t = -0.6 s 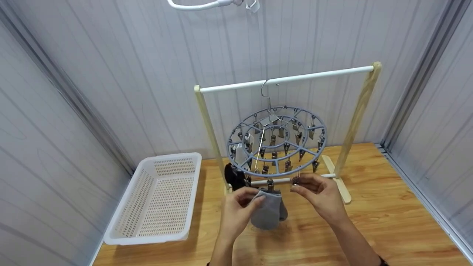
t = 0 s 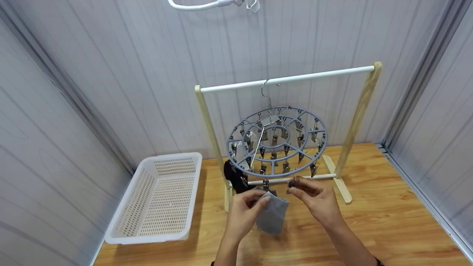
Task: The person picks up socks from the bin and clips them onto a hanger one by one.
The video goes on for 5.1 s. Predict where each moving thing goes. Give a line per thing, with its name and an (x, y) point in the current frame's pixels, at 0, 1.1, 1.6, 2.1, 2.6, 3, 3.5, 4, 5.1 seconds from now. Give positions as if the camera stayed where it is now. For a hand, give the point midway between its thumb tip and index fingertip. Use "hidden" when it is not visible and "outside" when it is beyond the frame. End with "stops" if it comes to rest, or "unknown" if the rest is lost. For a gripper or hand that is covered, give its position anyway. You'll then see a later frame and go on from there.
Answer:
gray sock: (272, 214) (279, 215) (279, 216) (279, 215) (283, 213) (288, 209) (295, 203) (300, 200) hidden
left hand: (268, 195) (278, 198) (277, 196) (277, 196) (276, 195) (255, 190) (238, 186) (233, 185) unknown
right hand: (289, 184) (289, 184) (286, 186) (285, 186) (284, 184) (288, 182) (293, 178) (299, 175) unknown

